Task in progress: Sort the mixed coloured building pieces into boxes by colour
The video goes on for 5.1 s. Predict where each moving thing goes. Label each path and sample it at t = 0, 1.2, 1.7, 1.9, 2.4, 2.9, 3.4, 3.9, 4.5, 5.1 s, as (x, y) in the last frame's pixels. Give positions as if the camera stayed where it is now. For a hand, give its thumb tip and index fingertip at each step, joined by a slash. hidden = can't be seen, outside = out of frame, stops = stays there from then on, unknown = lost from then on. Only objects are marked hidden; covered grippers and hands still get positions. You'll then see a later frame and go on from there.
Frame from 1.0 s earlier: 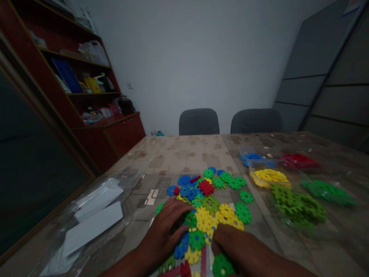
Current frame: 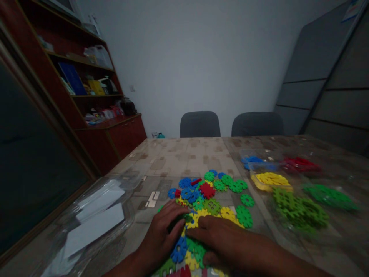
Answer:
bunch of green flower-shaped pieces: (197, 250) (198, 224) (266, 171) (320, 163) (327, 190) hidden hidden hidden hidden hidden
bunch of olive-green building pieces: (212, 207) (212, 207) (212, 207) (212, 207) (212, 207) (212, 207) (211, 206) (205, 209) outside hidden
left hand: (184, 219)/(191, 212) (186, 229)/(191, 210) (183, 225)/(192, 213) (184, 224)/(192, 213) (185, 224)/(192, 218) (182, 223)/(192, 219) (178, 209)/(183, 205) stops
right hand: (207, 270)/(187, 241) (197, 233)/(191, 223) (261, 173)/(257, 168) (312, 161)/(309, 162) (321, 166)/(314, 169) (243, 226)/(228, 218) (220, 223)/(210, 211) (209, 216)/(205, 218) outside outside

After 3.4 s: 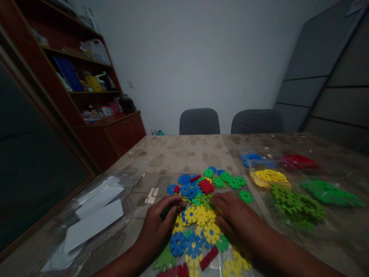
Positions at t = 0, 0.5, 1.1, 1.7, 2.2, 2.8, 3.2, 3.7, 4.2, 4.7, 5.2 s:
bunch of olive-green building pieces: (210, 202) (204, 206) outside hidden hidden (280, 195) (295, 196) (299, 195) (292, 200) (292, 201) (298, 202)
right hand: (218, 219)/(209, 207) (208, 212)/(204, 214) outside outside outside (279, 189)/(267, 185) (300, 183)/(290, 182) (310, 182)/(303, 188) (305, 212)/(305, 213) (307, 212)/(319, 216) (317, 194)/(304, 187)

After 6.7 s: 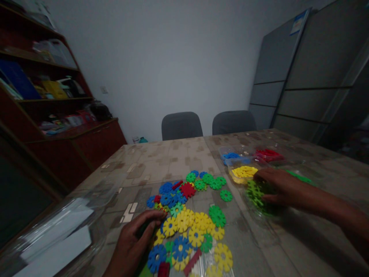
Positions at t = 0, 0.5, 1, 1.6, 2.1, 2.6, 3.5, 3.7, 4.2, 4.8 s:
right hand: (263, 196)/(255, 185) (270, 206)/(249, 187) (281, 199)/(266, 181) (286, 201)/(269, 186) (288, 204)/(266, 185) (278, 204)/(265, 183) (287, 196)/(270, 178) (283, 191)/(282, 185) (286, 189)/(278, 184) (281, 200)/(267, 186)

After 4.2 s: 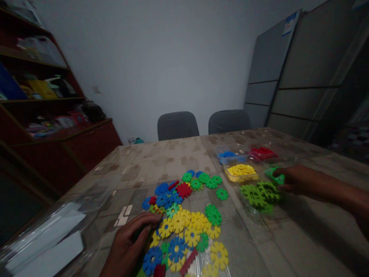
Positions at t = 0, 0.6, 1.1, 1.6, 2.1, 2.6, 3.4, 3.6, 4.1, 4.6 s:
bunch of yellow flower-shaped pieces: hidden hidden hidden hidden hidden (181, 222) (181, 222) (181, 222) (180, 222) (191, 213)
left hand: (153, 223)/(160, 222) (153, 224)/(160, 223) (153, 223)/(160, 223) (153, 224)/(160, 224) (153, 224)/(160, 224) (147, 218)/(154, 212) (136, 215)/(147, 210) (144, 217)/(154, 211) (162, 246)/(170, 225) (157, 239)/(164, 233)
right hand: (279, 185)/(272, 181) (275, 197)/(261, 183) (281, 182)/(275, 177) (286, 192)/(271, 184) (275, 176)/(266, 173) (270, 176)/(263, 171) outside outside (182, 230)/(181, 219) (194, 207)/(202, 215)

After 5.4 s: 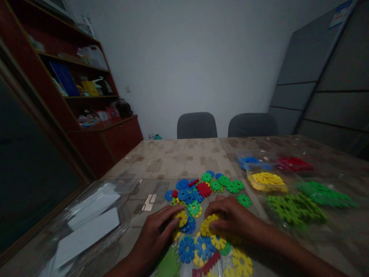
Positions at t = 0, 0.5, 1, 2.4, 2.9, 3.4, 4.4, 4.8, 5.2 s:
bunch of yellow flower-shaped pieces: (210, 225) (194, 232) (239, 165) (266, 179) hidden hidden hidden hidden hidden
bunch of yellow flower-shaped pieces: hidden hidden (223, 230) (223, 233) (225, 229) (219, 219) (220, 242) (227, 233) (280, 165)
left hand: (179, 218)/(185, 209) (182, 234)/(188, 212) (181, 232)/(188, 217) (183, 233)/(194, 228) (182, 233)/(192, 229) (182, 234)/(194, 230) (181, 235)/(193, 232) stops
right hand: (212, 228)/(205, 223) (192, 240)/(192, 233) (243, 168)/(240, 167) (255, 276)/(233, 252) (237, 238)/(224, 226) (225, 225)/(217, 216) (231, 262)/(215, 232) (229, 247)/(223, 237) (274, 166)/(274, 164)

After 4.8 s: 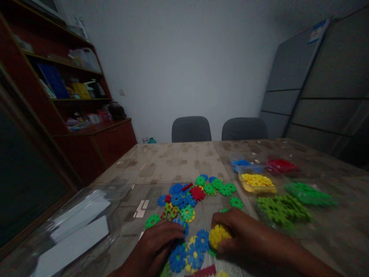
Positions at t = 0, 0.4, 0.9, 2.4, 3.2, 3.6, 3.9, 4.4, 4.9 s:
bunch of yellow flower-shaped pieces: (219, 237) (268, 167) (254, 179) hidden hidden hidden hidden hidden hidden
bunch of blue flower-shaped pieces: (198, 250) (198, 250) (198, 250) (199, 249) (199, 257) (198, 254) (187, 248) (204, 209) (261, 155)
left hand: (174, 242)/(185, 238) (173, 242)/(185, 238) (169, 231)/(180, 224) (180, 268)/(189, 244) (176, 255)/(181, 246) (180, 250)/(182, 249) (182, 252)/(178, 244) (175, 242)/(183, 234) (173, 240)/(183, 231)
right hand: (221, 251)/(216, 241) (263, 169)/(264, 167) (260, 176)/(253, 174) (213, 250)/(200, 240) (208, 265)/(199, 249) (205, 264)/(201, 253) (193, 258)/(187, 248) (206, 215)/(206, 212) (259, 155)/(262, 155)

